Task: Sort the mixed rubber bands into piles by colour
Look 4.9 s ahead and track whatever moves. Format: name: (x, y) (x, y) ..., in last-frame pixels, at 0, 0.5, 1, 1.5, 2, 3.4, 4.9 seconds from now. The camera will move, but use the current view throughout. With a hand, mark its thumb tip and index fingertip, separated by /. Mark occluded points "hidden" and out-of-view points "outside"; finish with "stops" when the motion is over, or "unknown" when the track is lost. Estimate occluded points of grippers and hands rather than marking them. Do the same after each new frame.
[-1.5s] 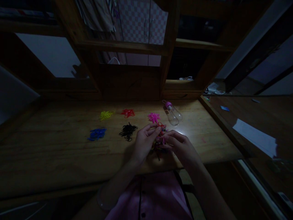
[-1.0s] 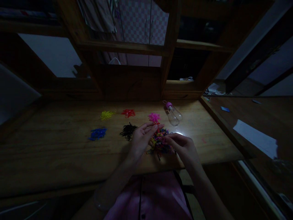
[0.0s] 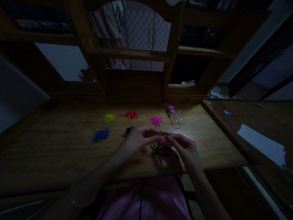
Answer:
pink rubber band: (164, 138) (154, 120) hidden hidden hidden hidden hidden
left hand: (162, 136)/(163, 135) (157, 122)/(157, 123) (172, 135)/(174, 132) (134, 127)/(135, 125) unknown
right hand: (169, 138)/(168, 139) (170, 136)/(169, 136) (170, 138)/(174, 135) (172, 140)/(173, 137) (169, 139)/(166, 137) (138, 123)/(134, 125) (164, 145)/(166, 145)

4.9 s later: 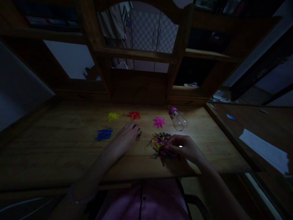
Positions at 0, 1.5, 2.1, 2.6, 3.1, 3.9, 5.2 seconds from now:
blue rubber band: hidden hidden (155, 145) (155, 147) (117, 134) hidden hidden
left hand: (138, 131)/(142, 129) (157, 146)/(156, 145) (155, 147)/(154, 143) (157, 150)/(155, 144) (148, 152)/(147, 147) (132, 120)/(131, 119) (161, 145)/(164, 146)
right hand: (166, 147)/(169, 146) (169, 131)/(169, 132) (158, 146)/(155, 144) (161, 147)/(158, 149) (122, 132)/(122, 133) (175, 131)/(172, 131) (187, 139)/(183, 137)

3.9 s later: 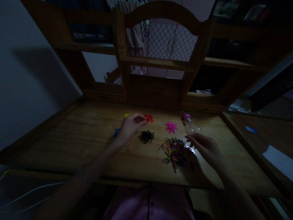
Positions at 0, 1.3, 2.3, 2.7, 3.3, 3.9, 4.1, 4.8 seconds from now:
yellow rubber band: hidden hidden hidden hidden (174, 146) (173, 148) (170, 148) (143, 114)
left hand: (147, 122)/(146, 121) (174, 150)/(177, 152) (176, 141)/(176, 145) (176, 142)/(177, 142) (176, 150)/(174, 146) (175, 152)/(174, 146) (172, 151)/(171, 146) (144, 118)/(146, 115)
right hand: (189, 138)/(186, 138) (201, 148)/(197, 146) (201, 149)/(197, 146) (200, 147)/(195, 144) (178, 151)/(176, 149) (178, 150)/(175, 150) (179, 147)/(177, 148) (184, 130)/(181, 130)

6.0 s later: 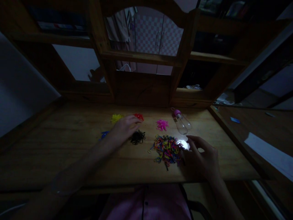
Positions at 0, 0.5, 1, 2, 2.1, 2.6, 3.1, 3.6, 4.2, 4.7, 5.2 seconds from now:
small bunch of yellow rubber bands: hidden hidden hidden hidden hidden hidden (164, 137) (150, 138) (107, 112) hidden hidden
left hand: (139, 125)/(142, 124) (167, 144)/(170, 143) (169, 144)/(174, 145) (172, 145)/(175, 147) (171, 146)/(174, 147) (171, 147)/(171, 148) (166, 138)/(164, 135) (149, 140)/(153, 133) (111, 108)/(117, 107) (152, 145)/(153, 144) (154, 146)/(155, 151)

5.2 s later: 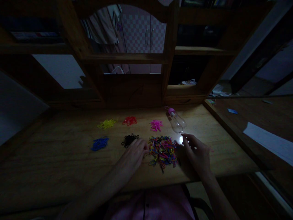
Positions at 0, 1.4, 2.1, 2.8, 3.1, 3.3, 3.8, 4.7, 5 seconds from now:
small bunch of blue rubber bands: hidden (170, 155) (159, 146) (153, 150) (153, 152) (153, 154) (154, 158) (147, 151) (145, 150)
pink rubber band: hidden hidden hidden hidden hidden hidden hidden (162, 145) (162, 128)
left hand: (147, 149)/(148, 155) (169, 156)/(171, 156) (159, 144)/(159, 141) (155, 142)/(159, 139) (157, 141)/(161, 139) (158, 142)/(161, 139) (162, 146)/(164, 143) (163, 147)/(160, 144) (156, 145)/(155, 144)
right hand: (185, 140)/(182, 137) (186, 140)/(182, 137) (165, 148)/(162, 139) (163, 138)/(161, 139) (170, 136)/(168, 136) (168, 138)/(167, 139) (165, 142)/(165, 142) (165, 151)/(162, 147) (166, 127)/(165, 127)

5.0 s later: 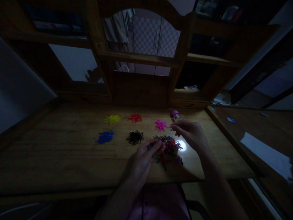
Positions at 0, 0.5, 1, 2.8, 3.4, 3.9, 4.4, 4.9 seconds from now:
small bunch of blue rubber bands: (151, 147) (147, 150) (140, 162) (94, 139) (97, 141) hidden hidden hidden
pink rubber band: (168, 127) (163, 123) hidden hidden hidden hidden hidden hidden
left hand: (162, 143)/(160, 141) (151, 140)/(152, 140) (142, 152)/(143, 152) (86, 135)/(91, 132) (88, 135)/(99, 131) (118, 144)/(119, 145) (152, 151)/(160, 147) (159, 152)/(166, 152)
right hand: (173, 126)/(171, 127) (166, 122)/(165, 120) (153, 131)/(149, 131) (139, 117)/(139, 118) (168, 119)/(167, 119) (188, 147)/(186, 143) (186, 152)/(184, 149) (185, 157)/(181, 151)

